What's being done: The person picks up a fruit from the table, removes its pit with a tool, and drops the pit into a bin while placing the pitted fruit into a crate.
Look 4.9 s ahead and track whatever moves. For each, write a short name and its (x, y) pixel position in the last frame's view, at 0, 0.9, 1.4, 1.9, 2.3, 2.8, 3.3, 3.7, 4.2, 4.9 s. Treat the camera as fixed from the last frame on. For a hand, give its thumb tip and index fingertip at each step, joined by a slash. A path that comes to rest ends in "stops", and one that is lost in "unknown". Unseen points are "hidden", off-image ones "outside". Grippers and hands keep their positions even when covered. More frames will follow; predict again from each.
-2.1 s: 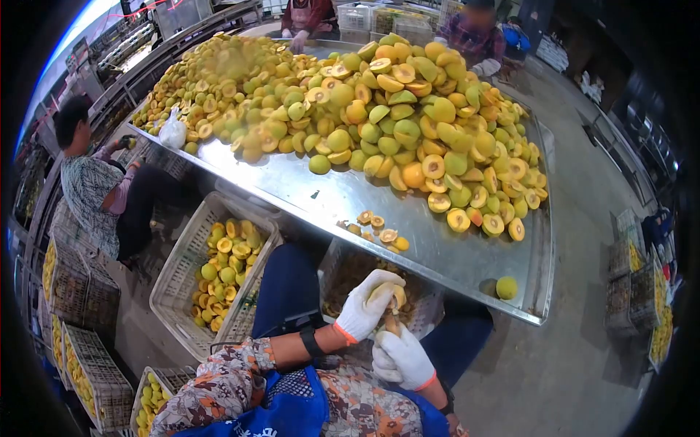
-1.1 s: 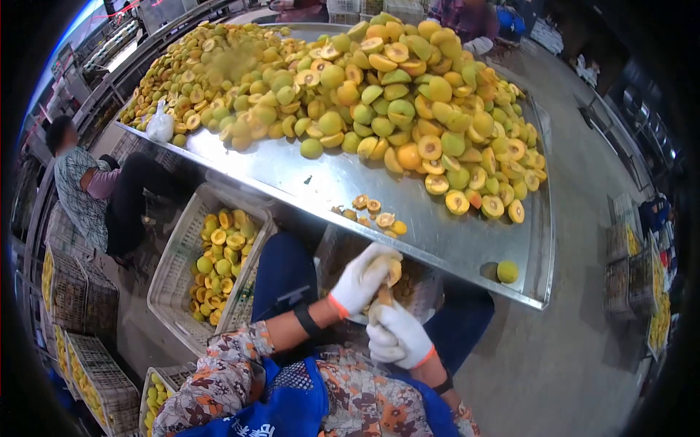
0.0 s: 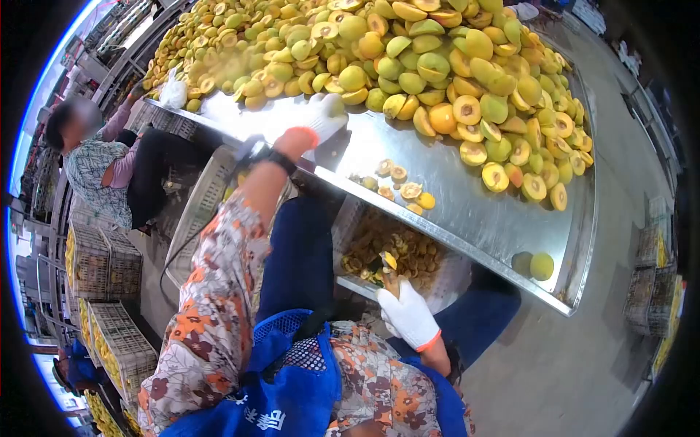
wooden-handled pitting knife: (390, 280) (391, 273) (392, 282) (390, 284) (390, 285) (387, 276) (377, 274) (407, 284) (386, 286) (382, 273)
green-yellow peach half: (334, 106) (374, 244) (383, 242) (390, 253) (393, 254) (393, 256) (382, 244) hidden hidden hidden
yellow peach half: (354, 96) (354, 96) (354, 96) (354, 96) (354, 96) (354, 96) (354, 96) (354, 96) (360, 94) (356, 235)
left hand: (342, 120)/(335, 101) (362, 220)/(389, 218) (385, 233)/(394, 238) (396, 241)/(397, 254) (394, 237)/(399, 251) (389, 226)/(406, 248) (367, 205)/(393, 231) (275, 176)/(279, 174) (363, 106)/(357, 86) (357, 245)/(365, 209)
right hand: (380, 294)/(388, 293) (373, 290)/(384, 275) (376, 293)/(384, 280) (373, 299)/(376, 290) (376, 298)/(375, 297) (380, 295)/(379, 301) (364, 296)/(366, 298) (395, 297)/(401, 302) (376, 300)/(390, 297) (363, 287)/(377, 276)

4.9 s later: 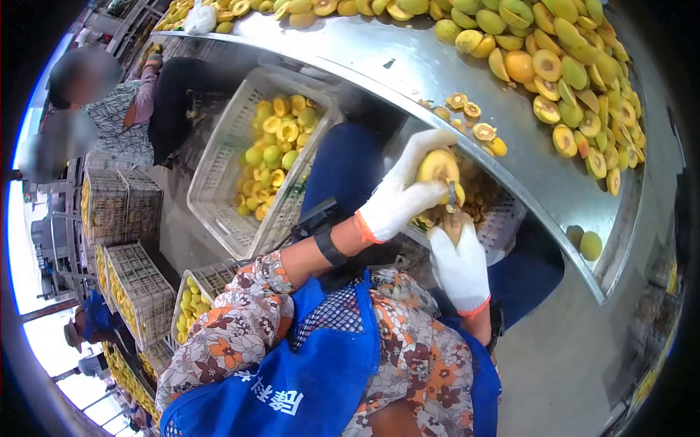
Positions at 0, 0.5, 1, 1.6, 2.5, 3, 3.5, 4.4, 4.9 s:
wooden-handled pitting knife: (453, 219) (452, 221) (464, 229) (455, 238) (457, 235) (457, 225) (459, 224) (467, 225) (472, 236)
yellow peach half: (439, 172) (448, 193) (453, 202) (465, 205) (463, 208) hidden hidden hidden hidden
green-yellow peach half: (447, 31) (447, 31) (447, 31) (447, 31) (447, 31) (447, 31) (459, 64) (473, 186) (477, 199)
left hand: (439, 183)/(450, 142) (441, 160)/(457, 169) (452, 171)/(464, 178) (469, 183)/(471, 195) (463, 170)/(473, 185) (400, 65)/(395, 45) (467, 73)/(470, 58) (481, 170)/(485, 181) (487, 182)/(489, 196)
right hand: (432, 233)/(444, 222) (439, 233)/(453, 226) (445, 241)/(447, 232) (440, 255)/(437, 254) (441, 264)/(434, 270) (447, 243)/(441, 241) (449, 241)/(449, 242) (450, 237)/(455, 223) (457, 250)/(449, 242)

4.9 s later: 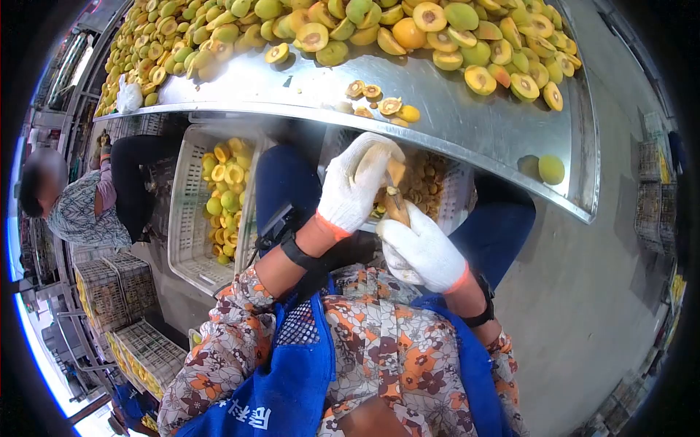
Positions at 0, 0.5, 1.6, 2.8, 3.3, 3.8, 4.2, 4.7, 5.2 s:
wooden-handled pitting knife: (396, 206) (393, 209) (393, 202) (387, 200) (385, 203) (384, 204) stops
heap of halved peaches: (377, 22) (377, 22) (377, 22) outside outside outside outside outside outside
left hand: (384, 150)/(397, 163) (394, 162)/(406, 168) (230, 138)/(230, 135) (284, 33)/(276, 19) outside (333, 10)/outside (373, 15)/outside outside (477, 59)/(471, 44)
right hand: (383, 226)/(376, 221) (386, 230)/(386, 238) (385, 223)/(388, 222) (377, 214)/(384, 216) (378, 219)/(384, 219) (375, 212)/(386, 216) (374, 219)/(386, 219) stops

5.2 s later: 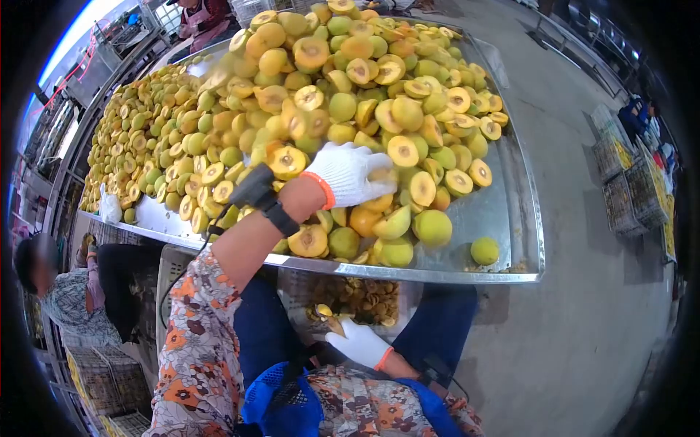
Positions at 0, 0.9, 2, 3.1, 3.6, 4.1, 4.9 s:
wooden-handled pitting knife: (334, 323) (336, 326) (335, 328) (320, 350) (328, 347) stops
large green-skinned peach half: hidden (389, 167) (289, 299) (298, 332) (311, 332) (307, 328) (303, 322)
heap of halved peaches: (334, 126) (332, 144) (313, 192) stops
left hand: (385, 182)/(381, 165) (389, 180)/(395, 154) (269, 289)/(289, 275) (278, 319)/(298, 316) (296, 314)/(310, 318) (279, 300)/(317, 308) (317, 324)/(315, 306)
right hand: (328, 335)/(340, 328) (330, 340)/(344, 330) (324, 342)/(331, 327) (318, 370)/(311, 358) (319, 365)/(324, 360) (324, 362)/(317, 349) (316, 357)/(320, 353)

